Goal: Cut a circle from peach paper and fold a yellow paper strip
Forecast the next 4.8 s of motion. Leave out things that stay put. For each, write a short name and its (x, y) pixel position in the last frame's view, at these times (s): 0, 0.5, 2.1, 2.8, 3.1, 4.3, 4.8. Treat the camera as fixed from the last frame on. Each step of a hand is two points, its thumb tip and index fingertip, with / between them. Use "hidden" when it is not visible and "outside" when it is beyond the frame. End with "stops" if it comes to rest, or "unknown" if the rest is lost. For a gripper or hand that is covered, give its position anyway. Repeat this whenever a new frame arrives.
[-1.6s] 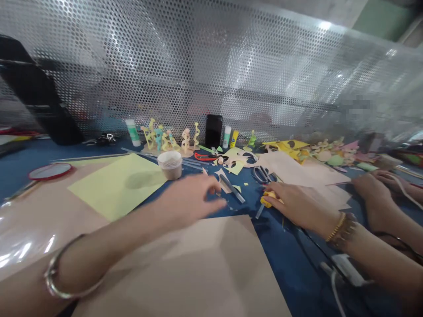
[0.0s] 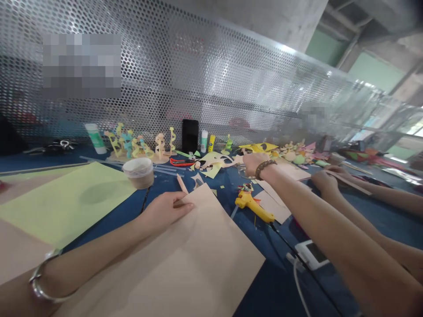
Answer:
large peach paper sheet: (175, 264) (173, 272) (172, 265) (170, 267) (155, 281) (177, 260) (177, 260)
silver metal scissors: (243, 157) (248, 167) (247, 186) (222, 208) (213, 216) (218, 222) (218, 222)
left hand: (196, 205)/(189, 213) (195, 204)/(185, 212) (190, 210)/(190, 210) (190, 208)/(189, 207) (179, 208)/(182, 195) (156, 258)/(170, 231) (152, 257)/(169, 232)
right hand: (242, 169)/(244, 163) (245, 178)/(247, 180) (244, 198)/(239, 207) unknown

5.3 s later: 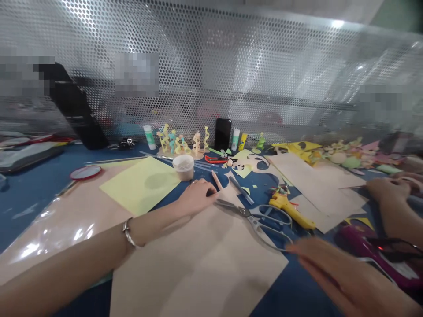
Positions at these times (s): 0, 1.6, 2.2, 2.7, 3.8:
large peach paper sheet: (192, 260) (205, 244) (206, 247) (206, 248) (203, 252)
silver metal scissors: (252, 217) (266, 197) (261, 214) (263, 214) (266, 215)
left hand: (217, 194)/(215, 196) (204, 196)/(192, 207) (205, 199)/(188, 212) (206, 200)/(190, 211) (207, 203)/(191, 214)

